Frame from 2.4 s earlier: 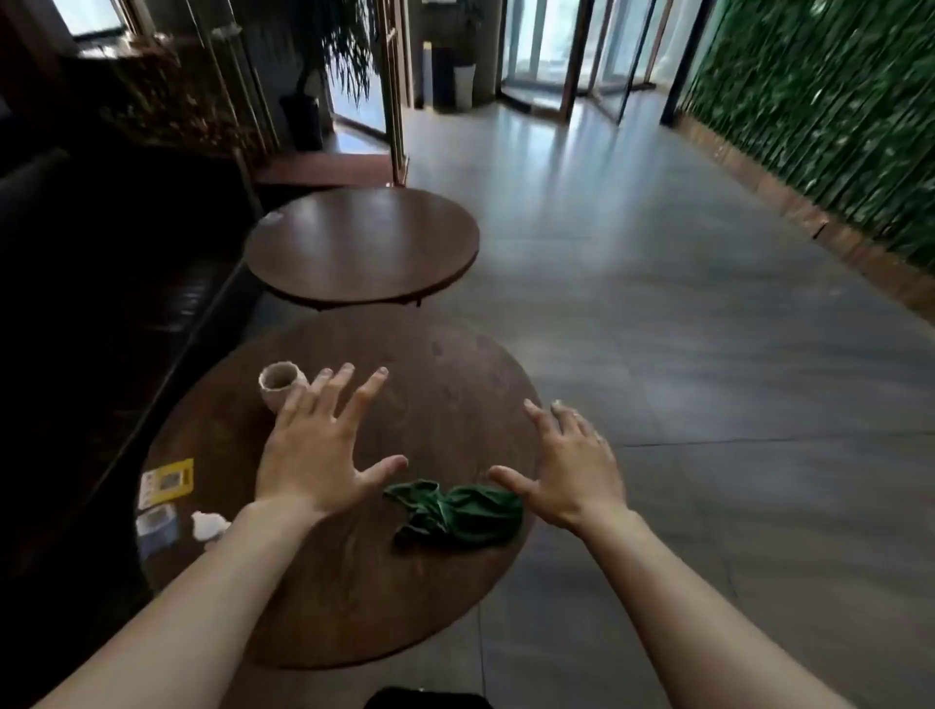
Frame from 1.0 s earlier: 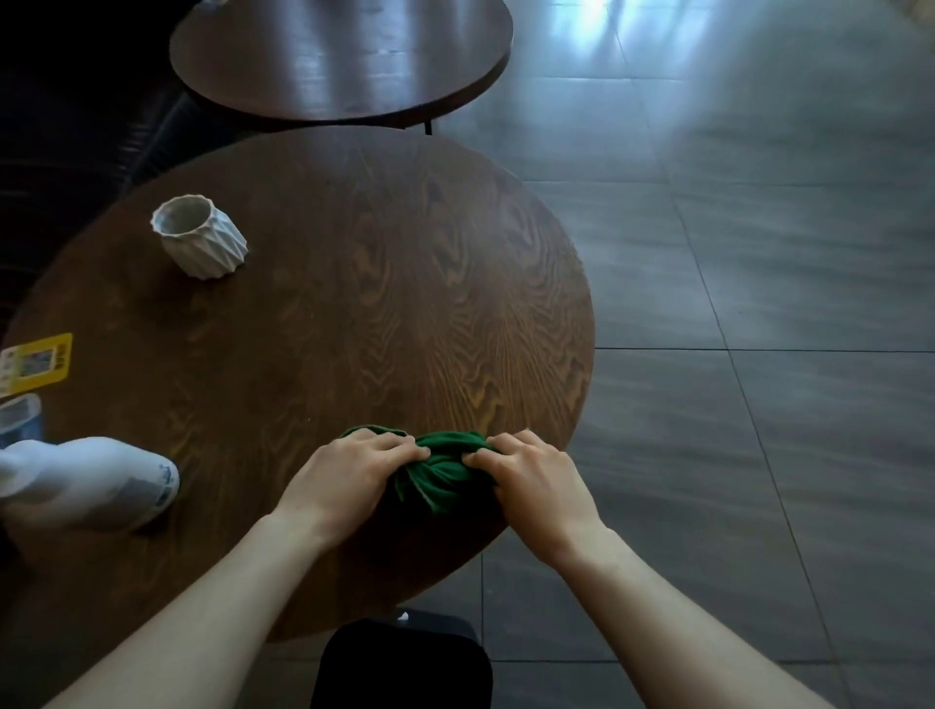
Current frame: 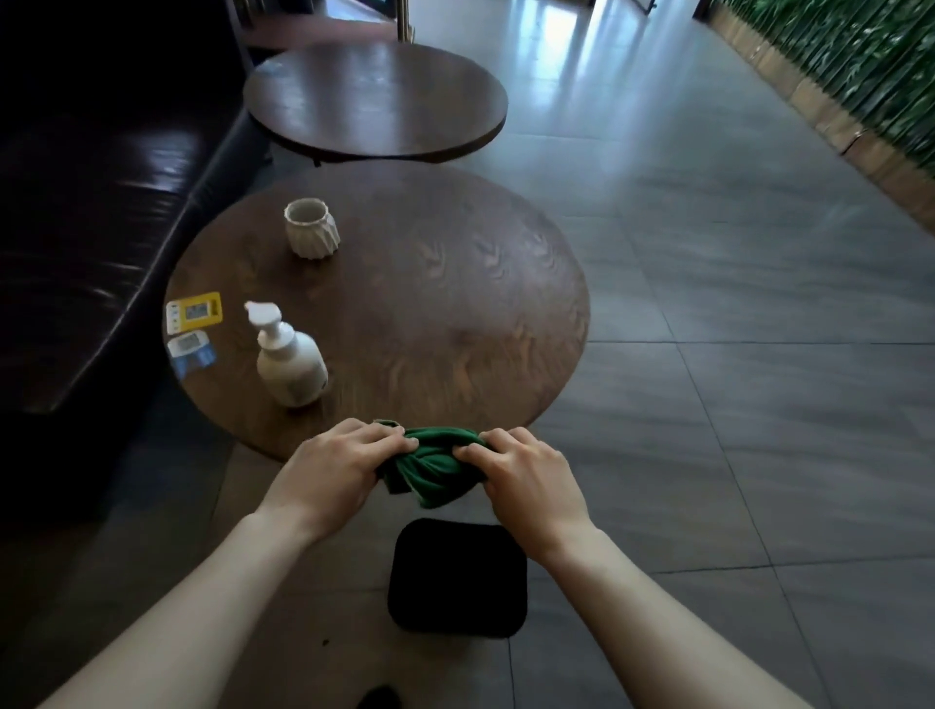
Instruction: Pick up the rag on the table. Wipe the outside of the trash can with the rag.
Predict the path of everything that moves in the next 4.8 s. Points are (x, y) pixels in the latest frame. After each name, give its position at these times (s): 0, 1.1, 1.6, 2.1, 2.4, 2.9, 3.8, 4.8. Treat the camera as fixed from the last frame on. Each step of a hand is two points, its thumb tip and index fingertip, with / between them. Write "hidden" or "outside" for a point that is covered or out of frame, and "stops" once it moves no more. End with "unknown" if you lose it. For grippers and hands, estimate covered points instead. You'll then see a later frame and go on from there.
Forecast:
green rag: (435, 463) outside (465, 683) outside outside (517, 673) (463, 592) (471, 636)
black trash can: (457, 577) (457, 577) (457, 577) (457, 577) (452, 584) (444, 616) stops
left hand: (375, 469)/(413, 438) outside/(454, 692) (414, 684)/(444, 640) (425, 641)/(448, 618) (443, 630)/(460, 616) (432, 613)/(441, 578) (414, 632)/(435, 571) (415, 632)/(438, 570)
right hand: (494, 481)/(461, 452) outside (492, 692)/(477, 683) (524, 704)/(514, 687) (562, 697)/(548, 686) (537, 641)/(528, 628) (475, 591)/(465, 577) (464, 659)/(460, 662)

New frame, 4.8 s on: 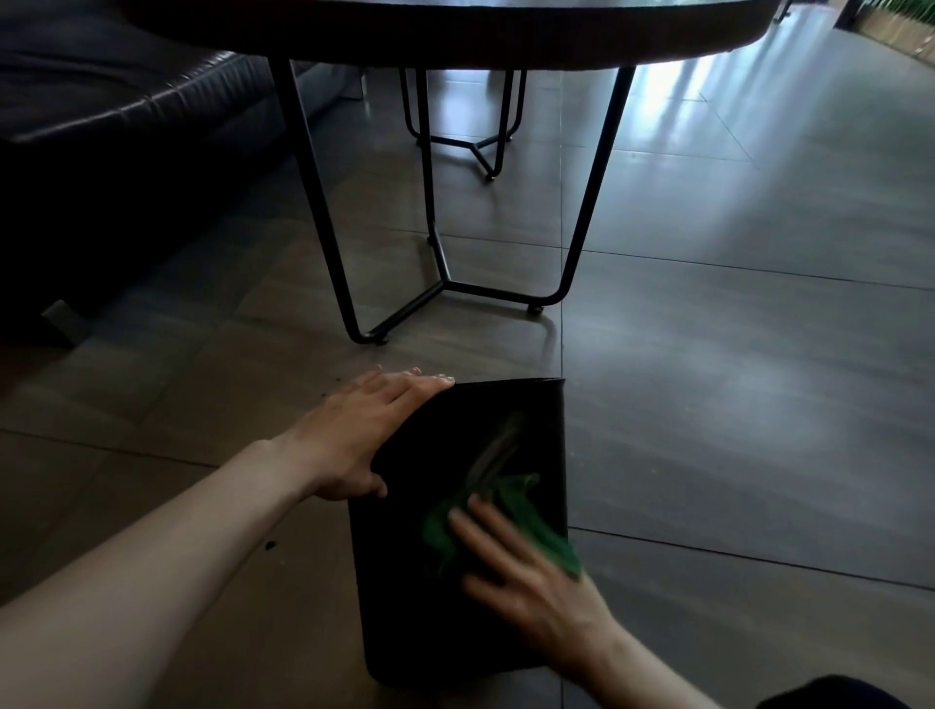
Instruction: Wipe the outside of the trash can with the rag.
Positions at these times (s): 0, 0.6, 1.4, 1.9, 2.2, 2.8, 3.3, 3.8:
green rag: (497, 526) (501, 520) (511, 394) (503, 441) (506, 538) (514, 555) (524, 449) (523, 405)
right hand: (477, 578)/(469, 581) (473, 571)/(453, 560) (502, 437)/(495, 390) (498, 488)/(479, 463) (462, 607)/(452, 598) (482, 622)/(463, 596) (505, 507)/(490, 486) (522, 447)/(507, 413)

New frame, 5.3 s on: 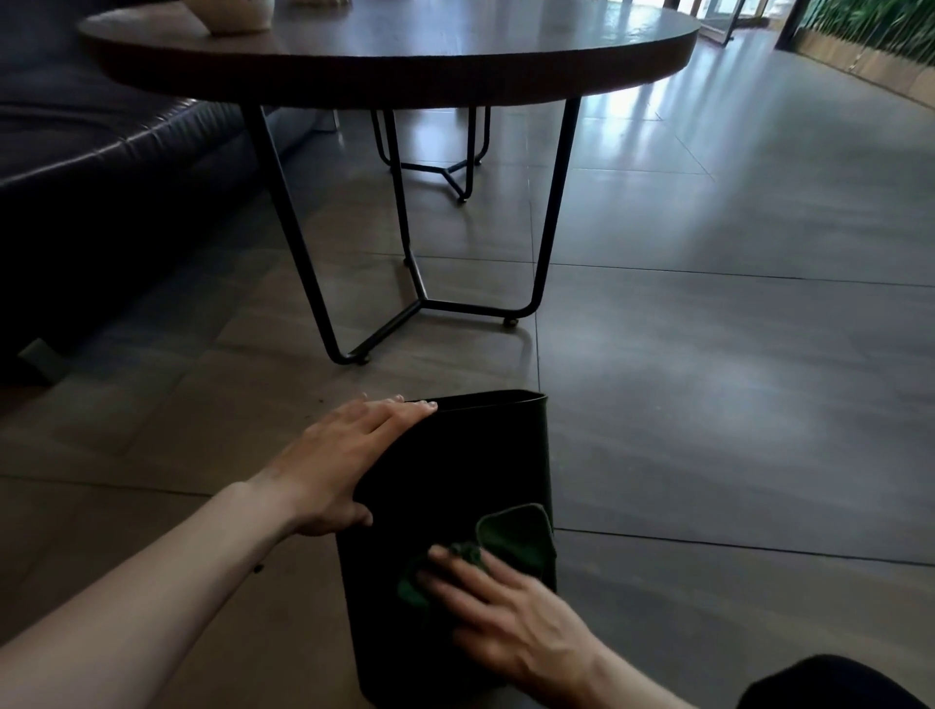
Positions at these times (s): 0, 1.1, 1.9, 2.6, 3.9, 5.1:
green rag: (482, 563) (595, 390) (521, 406) (492, 371) (515, 389) (516, 398)
black trash can: (446, 553) (429, 547) (464, 519) (458, 523) (468, 528) (469, 531)
left hand: (377, 523)/(434, 400) (337, 529)/(397, 425) (384, 434)/(427, 344) (442, 456)/(454, 359) (427, 502)/(459, 353) (443, 485)/(464, 357)
right hand: (454, 621)/(451, 622) (611, 412)/(573, 362) (495, 444)/(498, 429) (489, 399)/(509, 327) (501, 429)/(495, 369) (468, 457)/(456, 411)

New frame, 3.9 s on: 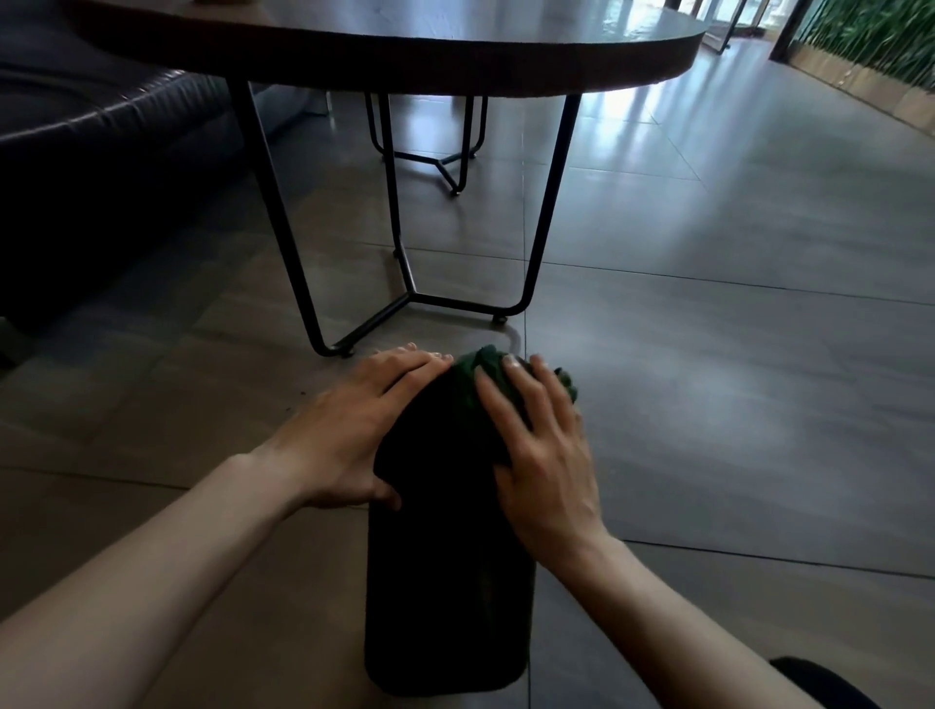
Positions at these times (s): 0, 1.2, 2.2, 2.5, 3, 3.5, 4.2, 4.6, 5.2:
green rag: (504, 392) (504, 401) (490, 413) (479, 538) (478, 538) (668, 411) (538, 453) (536, 428) (465, 419)
black trash can: (450, 534) (451, 537) (445, 534) (444, 530) (445, 534) (435, 525) (397, 519) (440, 506) (401, 504)
left hand: (409, 505)/(448, 352) (426, 489)/(453, 357) (395, 511)/(420, 364) (387, 522)/(430, 371) (381, 527)/(431, 375) (367, 550)/(417, 389) (309, 532)/(340, 393) (469, 491)/(499, 388) (374, 456)/(397, 364)
right hand: (488, 432)/(484, 371) (453, 460)/(442, 412) (446, 481)/(434, 426) (445, 620)/(411, 614) (441, 625)/(421, 626) (643, 389)/(680, 356) (506, 447)/(505, 423) (492, 417)/(497, 396) (421, 459)/(438, 401)

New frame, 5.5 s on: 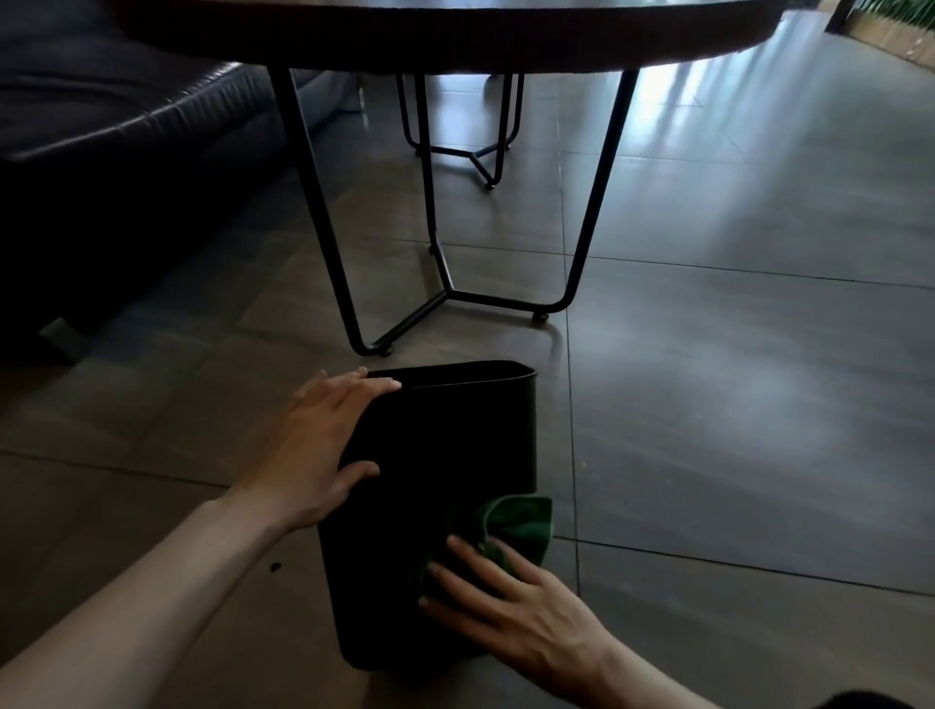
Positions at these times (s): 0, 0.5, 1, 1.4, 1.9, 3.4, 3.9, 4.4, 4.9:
green rag: (494, 544) (492, 467) (484, 409) (490, 471) (467, 552) (473, 433) (487, 397) (490, 455) (489, 552)
left hand: (379, 466)/(397, 378) (378, 464)/(394, 375) (376, 467)/(394, 375) (385, 468)/(399, 377) (387, 471)/(400, 381) (377, 467)/(399, 380) (386, 475)/(401, 383) (387, 481)/(404, 388) (388, 486)/(403, 392)
right hand: (473, 607)/(429, 590) (449, 569)/(414, 510) (437, 463)/(448, 391) (463, 522)/(434, 471) (455, 620)/(399, 586) (423, 488)/(425, 413) (467, 426)/(469, 371) (474, 485)/(458, 444) (469, 600)/(440, 585)

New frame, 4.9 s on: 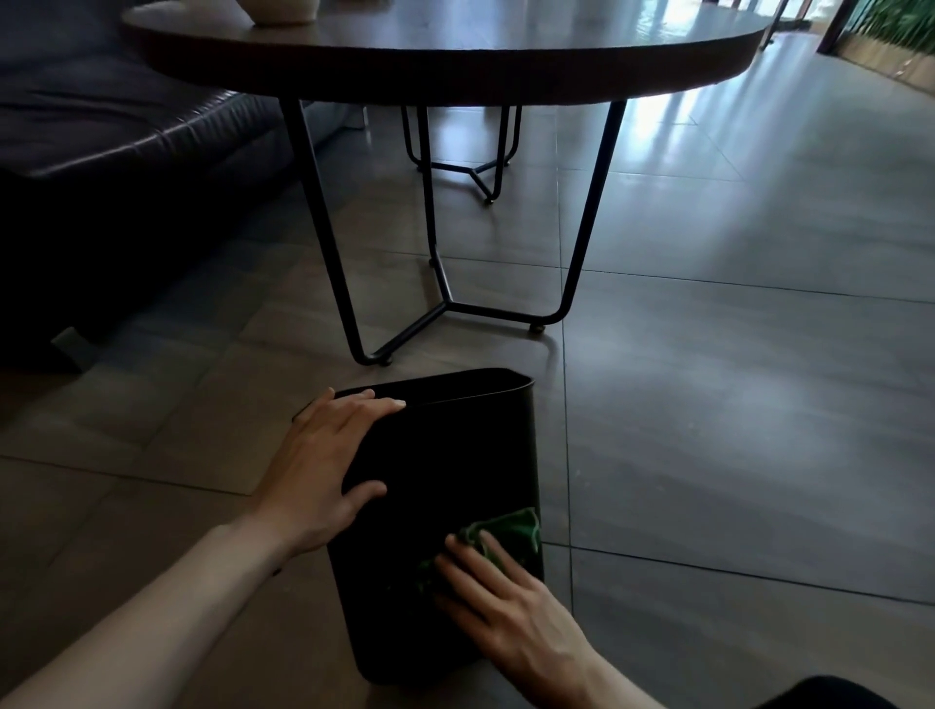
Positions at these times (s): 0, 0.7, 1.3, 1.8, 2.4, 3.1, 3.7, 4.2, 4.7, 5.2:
green rag: (482, 556) (660, 402) (542, 486) (518, 402) (461, 518) (472, 550) (478, 575) (476, 444) (475, 383) (463, 495)
black trash can: (432, 526) (434, 543) (406, 536) (459, 532) (432, 508) (432, 512) (439, 518) (449, 522) (447, 526) (437, 525)
left hand: (386, 490)/(400, 400) (368, 511)/(399, 429) (336, 459)/(358, 379) (460, 462)/(480, 362) (399, 431)/(404, 344) (404, 433)/(415, 344) (406, 436)/(432, 348) (413, 432)/(447, 351) (415, 437)/(436, 354) (399, 441)/(426, 354)
right hand: (463, 602)/(435, 587) (614, 404)/(651, 365) (517, 491)/(497, 434) (486, 407)/(499, 377) (447, 581)/(438, 541) (447, 613)/(432, 596) (452, 644)/(438, 631) (463, 499)/(452, 454) (483, 418)/(472, 370) (472, 543)/(441, 521)

